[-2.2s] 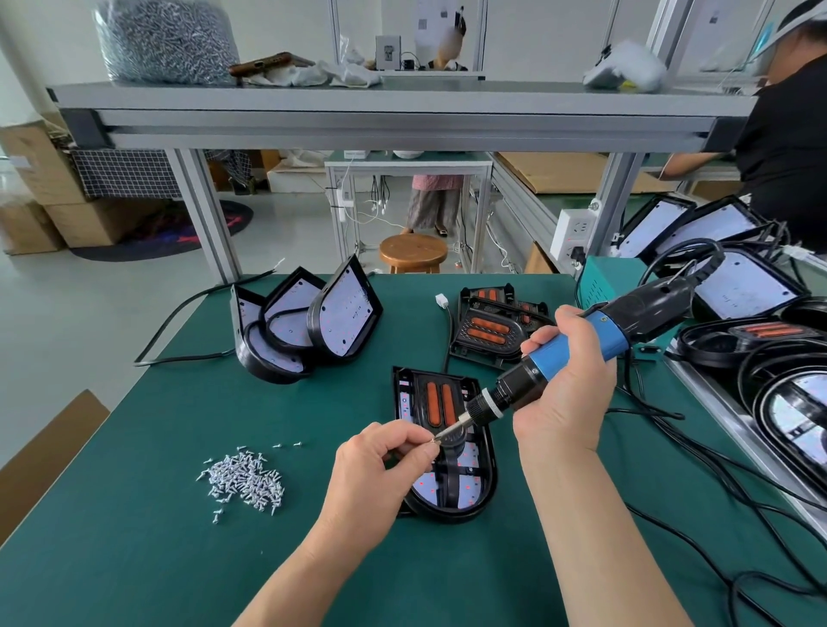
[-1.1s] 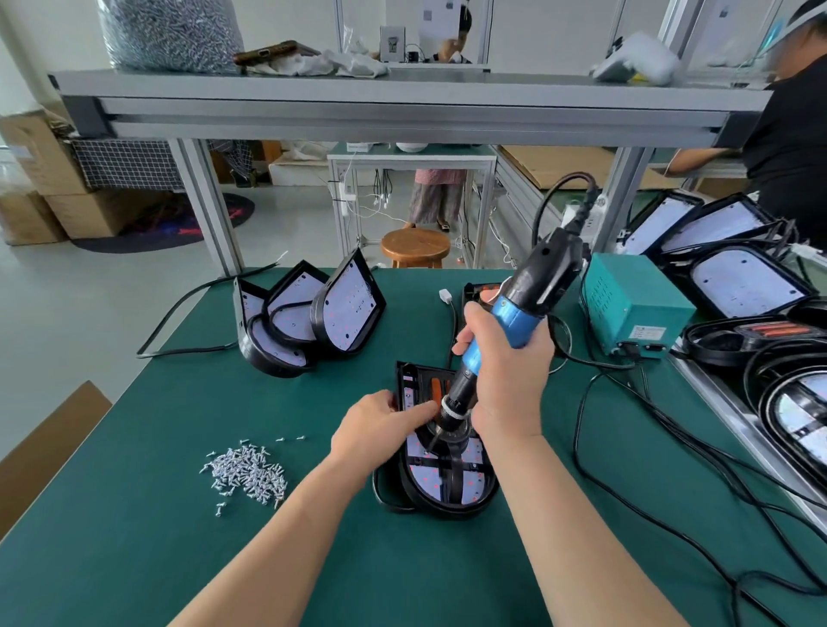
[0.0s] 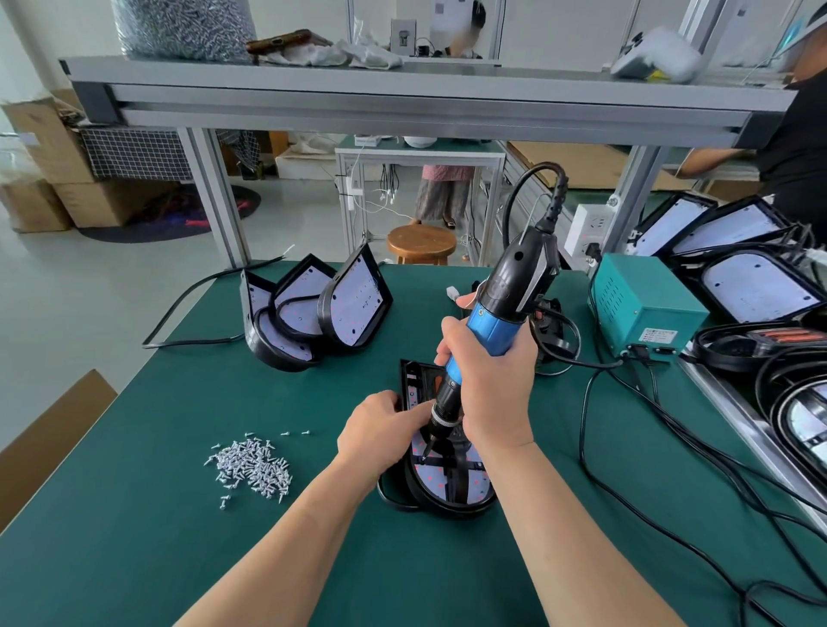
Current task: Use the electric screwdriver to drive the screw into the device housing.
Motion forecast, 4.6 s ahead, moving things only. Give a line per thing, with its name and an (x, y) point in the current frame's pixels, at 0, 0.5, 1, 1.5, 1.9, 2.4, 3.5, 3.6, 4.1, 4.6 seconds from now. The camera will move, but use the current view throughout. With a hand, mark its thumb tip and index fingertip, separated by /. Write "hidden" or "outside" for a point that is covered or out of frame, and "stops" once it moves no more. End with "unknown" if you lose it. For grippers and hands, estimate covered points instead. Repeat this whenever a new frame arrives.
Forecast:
blue and black electric screwdriver: (494, 328) (487, 333) (502, 344) (593, 344) (590, 371) (592, 376) (617, 375) (619, 376) (622, 369) (622, 368)
left hand: (430, 405)/(400, 421) (427, 407)/(398, 421) (438, 403)/(402, 416) (356, 385)/(354, 400) (299, 427)/(306, 422) (328, 417)/(327, 419) (457, 452)/(451, 419) (456, 449)/(450, 418) stops
right hand: (448, 322)/(460, 305) (440, 337)/(450, 326) (457, 340)/(461, 333) (560, 313)/(574, 315) (571, 334)/(584, 339) (580, 338)/(586, 345) (603, 331)/(610, 341) (604, 332)/(612, 342) (608, 324)/(616, 334) (609, 323)/(617, 332)

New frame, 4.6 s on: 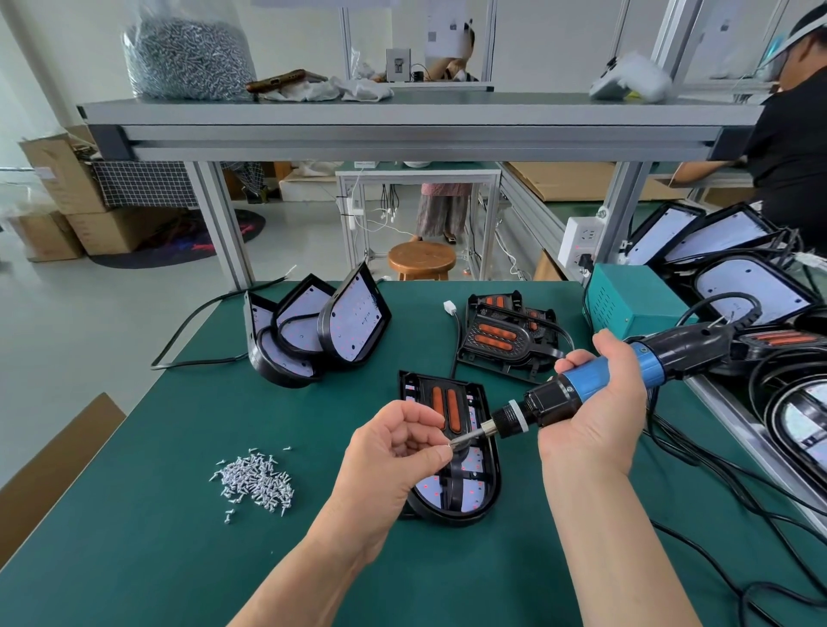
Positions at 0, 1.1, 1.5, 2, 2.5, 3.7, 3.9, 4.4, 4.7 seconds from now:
blue and black electric screwdriver: (607, 374) (601, 374) (561, 306) (489, 270) (481, 273) (521, 272) (522, 270) (525, 277) (528, 285)
small silver screw: (450, 446) (447, 442) (438, 396) (417, 381) (417, 382) (421, 389) (421, 390) (429, 399) (426, 400)
left hand: (450, 451)/(446, 423) (450, 458)/(450, 425) (443, 407)/(408, 402) (450, 408)/(424, 403) (452, 407)/(422, 401) (422, 392)/(421, 396) (424, 394)/(421, 402) (427, 402)/(428, 412) (427, 399)/(426, 409)
right hand: (592, 331)/(601, 339) (583, 336)/(593, 344) (538, 277)/(550, 282) (457, 253)/(468, 255) (449, 258)/(462, 258) (489, 249)/(499, 255) (489, 249)/(500, 253) (490, 255)/(500, 258) (495, 263)/(504, 268)

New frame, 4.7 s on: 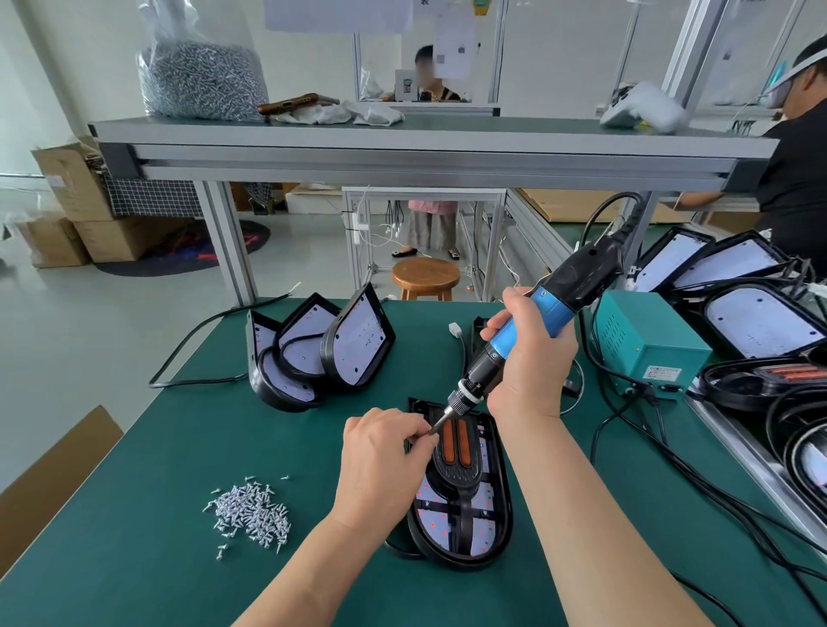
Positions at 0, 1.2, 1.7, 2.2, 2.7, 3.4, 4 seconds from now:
blue and black electric screwdriver: (540, 317) (536, 311) (512, 292) (484, 293) (473, 299) (460, 304) (449, 310)
small silver screw: (430, 432) (436, 435) (428, 409) (422, 408) (420, 411) (419, 411) hidden
left hand: (431, 430)/(430, 441) (432, 435)/(422, 463) (452, 437)/(404, 407) (453, 442)/(433, 413) (452, 441)/(436, 406) (453, 442)/(436, 414) (452, 441)/(431, 416)
right hand: (506, 293)/(515, 298) (497, 293)/(512, 292) (483, 275)/(496, 274) (456, 283)/(470, 281) (444, 291)/(457, 285) (431, 304)/(444, 297) (416, 316)/(427, 303)

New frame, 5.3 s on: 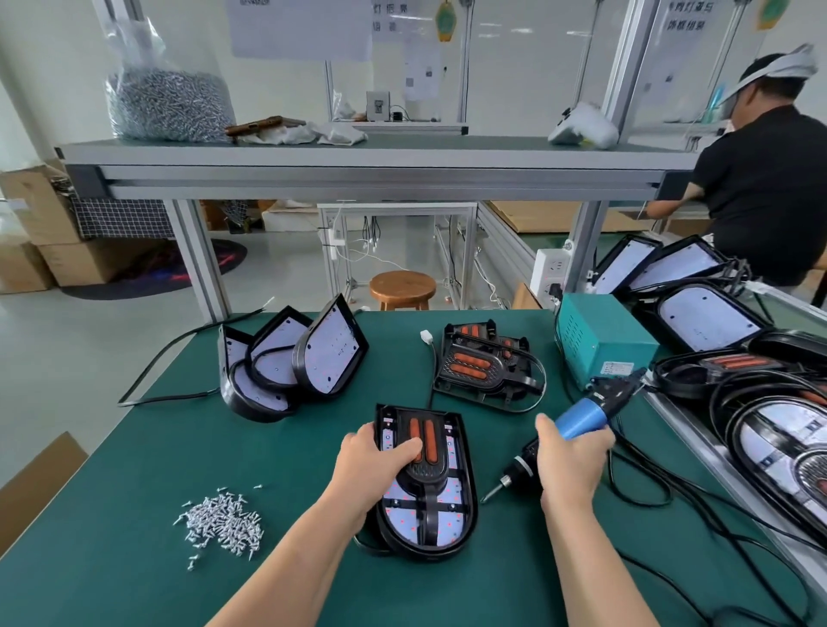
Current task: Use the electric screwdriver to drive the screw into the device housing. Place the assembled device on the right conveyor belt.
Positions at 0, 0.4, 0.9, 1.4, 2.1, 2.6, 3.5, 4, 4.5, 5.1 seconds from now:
blue and black electric screwdriver: (575, 424) (558, 418) stops
assembled black lamp with orange strips: (425, 478) (445, 511) (398, 484) (391, 465) (398, 466) (439, 444) (697, 377) hidden hidden outside
left hand: (423, 442)/(407, 441) (449, 474)/(403, 456) (399, 462)/(382, 445) (378, 440)/(369, 433) (377, 436)/(370, 421) (359, 434)/(365, 424) (367, 450)/(375, 443) unknown
right hand: (544, 415)/(582, 422) (519, 423)/(575, 405) (466, 428)/(469, 420) (441, 424)/(442, 423) (413, 438)/(411, 428) (452, 419)/(456, 401) (727, 376)/(741, 368) unknown

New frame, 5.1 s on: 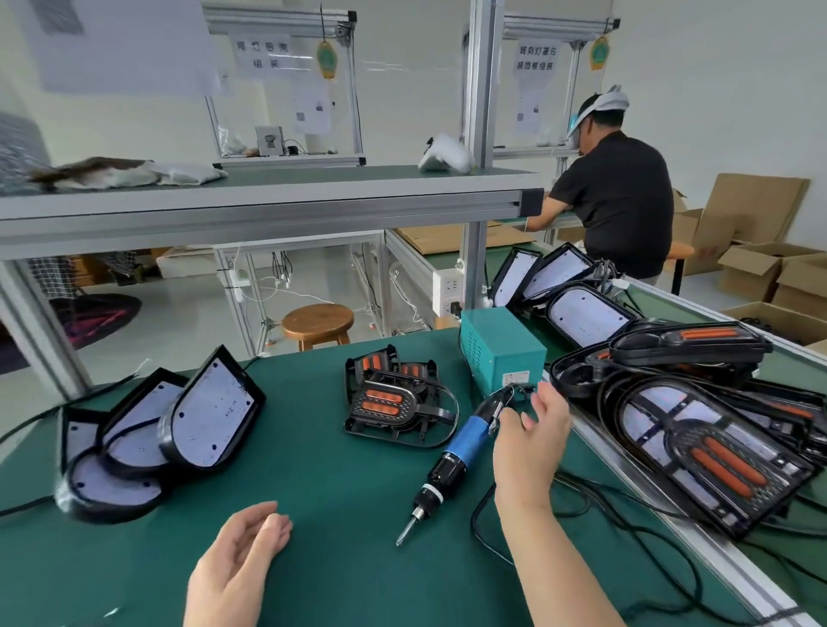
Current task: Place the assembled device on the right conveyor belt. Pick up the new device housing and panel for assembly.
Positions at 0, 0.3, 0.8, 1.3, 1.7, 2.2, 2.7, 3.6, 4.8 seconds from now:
black cover frame with orange strips: (392, 406) (392, 406) (365, 412) (333, 435) (335, 433) (334, 431) (348, 419) (352, 397) (366, 385)
black housing with white panel: (212, 411) (212, 411) (212, 411) (212, 411) (205, 410) (222, 415) (238, 418) (266, 393) (299, 458)
left hand: (273, 522)/(283, 511) (279, 519)/(284, 512) (276, 522)/(279, 515) (278, 511)/(272, 504) (184, 404)/(128, 393) (172, 430)/(164, 427) (184, 436)/(190, 427) (258, 430)/(255, 424) (256, 483)/(262, 486)
right hand: (513, 412)/(540, 382) (414, 429)/(418, 439) (389, 445)/(383, 462) (341, 522)/(327, 505) (338, 524)/(327, 506) (339, 518)/(327, 499) (356, 516)/(330, 454) (357, 475)/(344, 426) (367, 467)/(353, 415)

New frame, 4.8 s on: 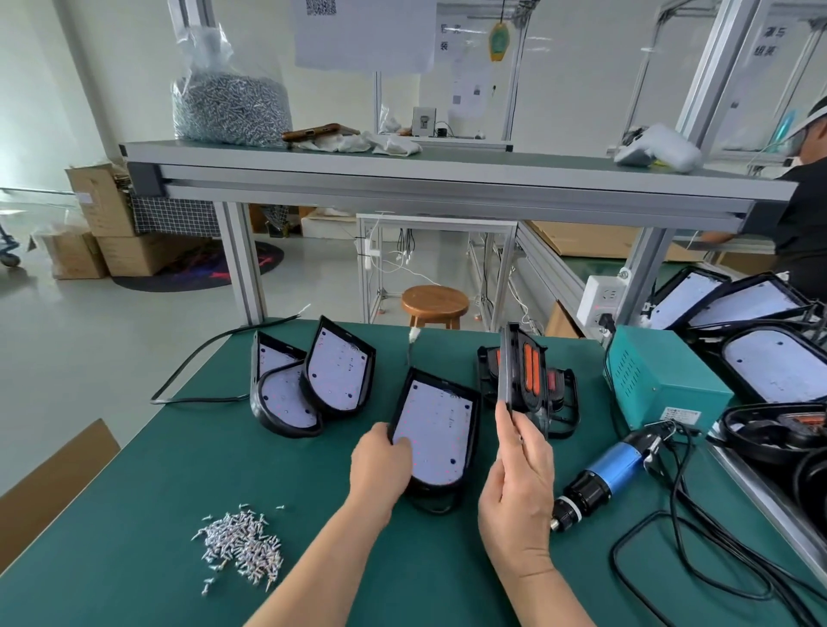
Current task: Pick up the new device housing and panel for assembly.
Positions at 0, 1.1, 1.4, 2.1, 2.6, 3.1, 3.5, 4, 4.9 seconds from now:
black cover frame with orange strips: (523, 381) (435, 447) (437, 448) (442, 453) (438, 453) (444, 456) (435, 485) (448, 487) (444, 512)
black housing with white panel: (434, 430) (433, 464) (434, 467) (438, 471) (432, 476) (442, 473) (433, 504) (444, 504) (446, 532)
left hand: (397, 441)/(402, 446) (390, 453)/(387, 437) (391, 454)/(388, 433) (406, 458)/(401, 443) (365, 422)/(385, 430) (393, 422)/(400, 430) (374, 448)/(369, 484) (291, 464)/(305, 466) (351, 457)/(351, 464)
right hand: (507, 462)/(507, 408) (469, 462)/(464, 432) (464, 472)/(459, 450) (461, 465)/(465, 424) (447, 485)/(457, 434) (448, 495)/(456, 443) (429, 536)/(428, 498) (441, 526)/(440, 484) (508, 492)/(536, 462)

